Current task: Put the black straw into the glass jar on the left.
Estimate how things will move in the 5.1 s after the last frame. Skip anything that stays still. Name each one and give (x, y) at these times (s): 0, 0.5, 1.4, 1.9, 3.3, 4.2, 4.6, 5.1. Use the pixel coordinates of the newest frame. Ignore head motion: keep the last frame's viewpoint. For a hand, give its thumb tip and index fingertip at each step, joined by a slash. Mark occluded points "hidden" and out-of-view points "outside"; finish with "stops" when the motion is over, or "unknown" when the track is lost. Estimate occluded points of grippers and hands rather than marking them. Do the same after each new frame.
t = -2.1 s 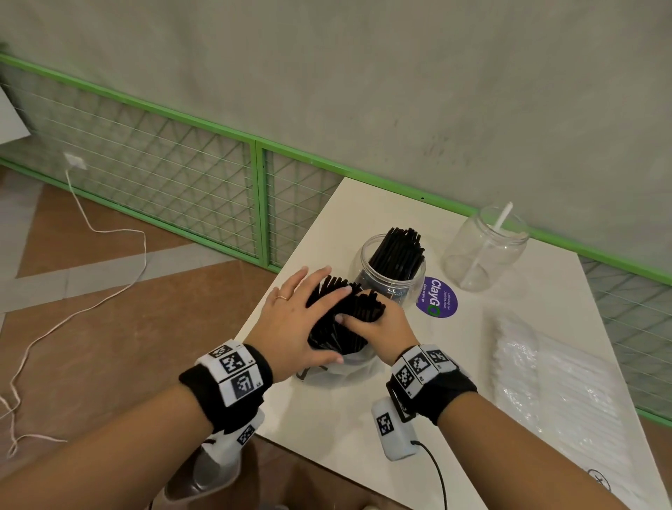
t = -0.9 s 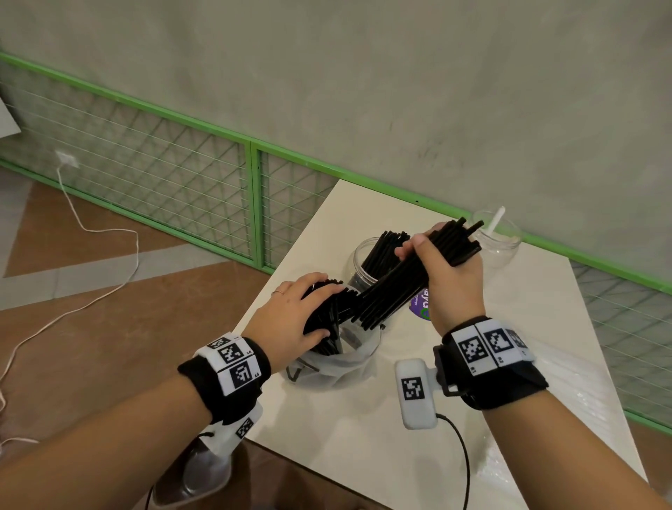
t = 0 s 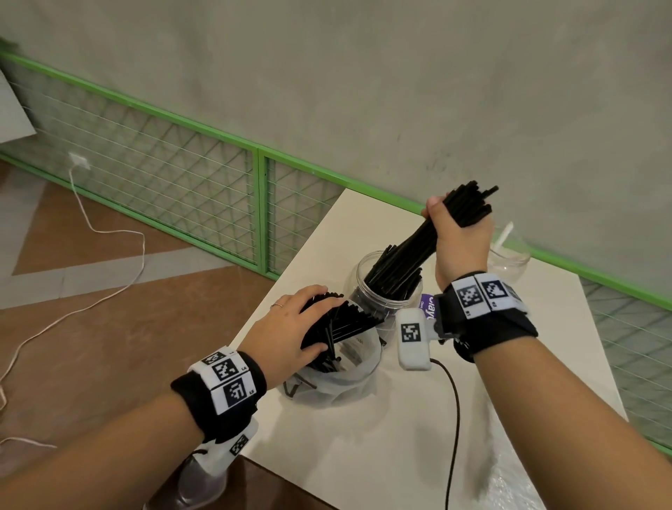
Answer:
translucent plastic straw bag: (336, 373) (336, 373) (336, 373) (336, 373) (322, 389) (317, 391) (332, 393) (340, 394)
bunch of black straws: (428, 242) (394, 271) hidden hidden hidden hidden hidden hidden
bunch of black straws: hidden hidden hidden hidden hidden (340, 317) (362, 335) (407, 321)
left hand: (326, 345)/(342, 297) (323, 344)/(338, 298) (319, 342)/(336, 296) (321, 333)/(335, 297) (331, 369)/(330, 313) (323, 359)/(316, 281) (330, 340)/(334, 311) (335, 369)/(344, 301)
right hand: (431, 199)/(439, 200) (407, 248)/(431, 233) (358, 261)/(373, 236) (407, 288)/(396, 284) (335, 358)/(343, 330) (307, 355)/(311, 331) (336, 344)/(343, 331) (395, 293)/(403, 292)

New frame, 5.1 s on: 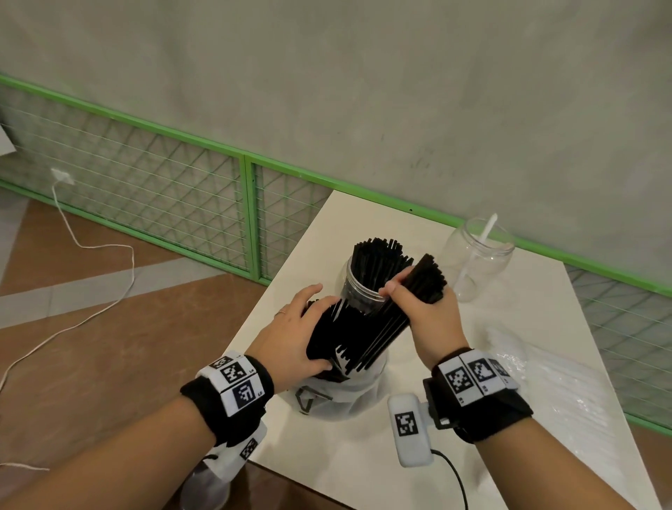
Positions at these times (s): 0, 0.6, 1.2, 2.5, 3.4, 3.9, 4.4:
bunch of black straws: (399, 311) (393, 307) (405, 311) (399, 249) (371, 261) hidden hidden
left hand: (332, 365)/(338, 297) (328, 352)/(337, 300) (333, 388)/(282, 298) (309, 371)/(293, 296) stops
right hand: (386, 286)/(394, 283) (381, 284)/(390, 282) (394, 279)/(403, 272) (378, 240)/(398, 227) (361, 250)/(361, 242) (388, 252)/(373, 235) (397, 253)/(379, 227)

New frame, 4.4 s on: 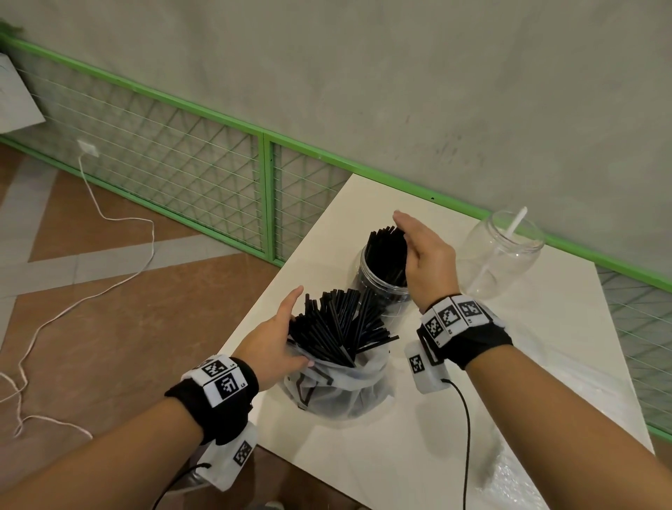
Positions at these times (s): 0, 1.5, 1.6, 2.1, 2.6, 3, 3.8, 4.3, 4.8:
translucent plastic straw bag: (338, 383) (334, 384) (339, 370) (376, 330) (375, 353) (382, 350) (370, 338) (366, 344) (359, 353)
left hand: (311, 360)/(302, 283) (310, 356)/(301, 284) (311, 348)/(296, 279) (334, 336)/(315, 265) (339, 357)/(328, 294) (355, 363)/(348, 297) (356, 348)/(335, 303) (350, 344)/(338, 310) (338, 340)/(326, 313)
right hand: (415, 245)/(398, 216) (367, 358)/(365, 335) (380, 342)/(376, 320) (428, 286)/(420, 279) (414, 339)/(411, 328) (403, 341)/(388, 331) (390, 327)/(386, 297) (383, 309)/(377, 320) (410, 335)/(419, 305)

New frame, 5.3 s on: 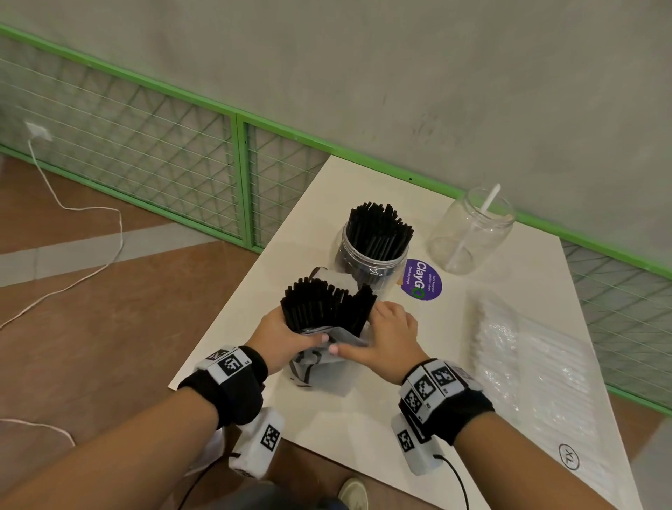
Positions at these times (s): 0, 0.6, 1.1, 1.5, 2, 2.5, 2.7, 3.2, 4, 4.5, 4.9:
translucent plastic straw bag: (329, 349) (323, 350) (324, 353) (333, 336) (337, 334) (345, 331) (344, 331) (343, 330) stops
bunch of black straws: hidden (347, 311) (356, 307) (380, 306) (392, 299) (418, 202) (426, 193) (403, 206) (374, 226) hidden hidden
left hand: (331, 339)/(320, 313) (331, 341)/(299, 258) (341, 310)/(344, 293) (331, 302)/(330, 297) (333, 297)/(337, 290) (332, 295)/(337, 288) (327, 296)/(332, 287) (329, 295)/(332, 287) (326, 294)/(329, 285) stops
right hand: (330, 347)/(349, 313) (317, 321)/(326, 300) (332, 319)/(334, 303) (357, 309)/(363, 302) (368, 304)/(368, 304) (402, 186)/(409, 181) (411, 177)/(420, 175) (373, 212)/(384, 199) (363, 216)/(364, 197) (354, 243)/(354, 209) (397, 197)/(392, 176)

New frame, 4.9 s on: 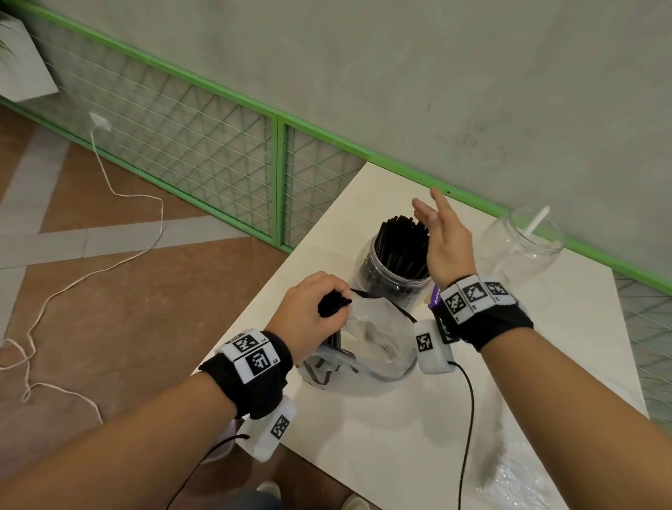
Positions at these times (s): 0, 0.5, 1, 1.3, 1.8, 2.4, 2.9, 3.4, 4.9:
translucent plastic straw bag: (362, 345) (364, 346) (361, 344) (363, 343) (364, 346) (334, 368) (338, 368) (343, 357) (355, 342)
bunch of black straws: hidden hidden hidden hidden hidden hidden (371, 319) (394, 325) (392, 244)
left hand: (348, 307)/(352, 298) (346, 307)/(350, 299) (347, 307)/(351, 299) (348, 306)/(352, 297) (351, 306)/(355, 298) (352, 325)/(360, 294) (342, 315)/(349, 307) (337, 308)/(343, 306) (336, 299)/(341, 296)
right hand: (434, 215)/(431, 191) (396, 250)/(403, 222) (376, 239)/(386, 220) (383, 242)/(393, 216) (400, 302)/(398, 285) (317, 333)/(327, 307) (345, 322)/(348, 311) (366, 340)/(374, 342) (382, 237)/(382, 216)

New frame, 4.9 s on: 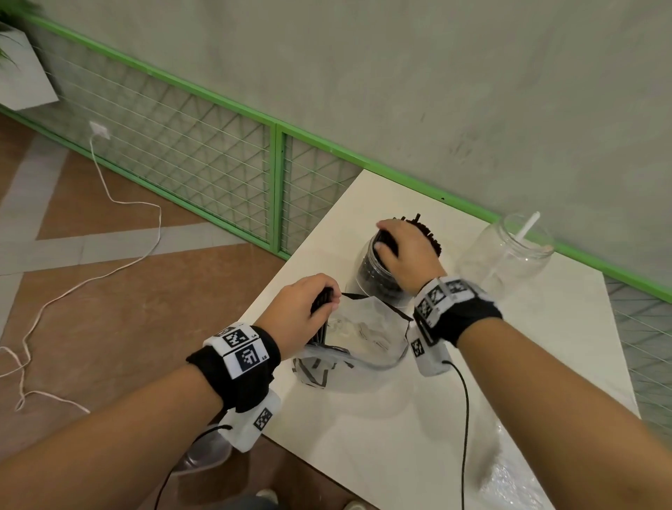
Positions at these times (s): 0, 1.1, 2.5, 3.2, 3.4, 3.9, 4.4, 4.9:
translucent plastic straw bag: (353, 343) (354, 341) (333, 355) (356, 347) (372, 344) (383, 343) stops
bunch of black straws: (321, 310) (317, 311) (360, 314) (423, 305) (473, 245) (456, 210) (427, 224) (428, 231)
left hand: (335, 301)/(339, 298) (330, 301)/(335, 299) (318, 355)/(321, 309) (326, 339)/(333, 300) (333, 324)/(343, 274) (366, 315)/(390, 261) (353, 304)/(388, 263) (351, 308)/(386, 263)
right hand: (379, 241)/(379, 221) (385, 236)/(402, 214) (346, 301)/(342, 302) (395, 301)/(393, 308) (439, 239)/(435, 242) (435, 200)/(434, 205) (396, 234)/(401, 236) (431, 178)/(445, 164)

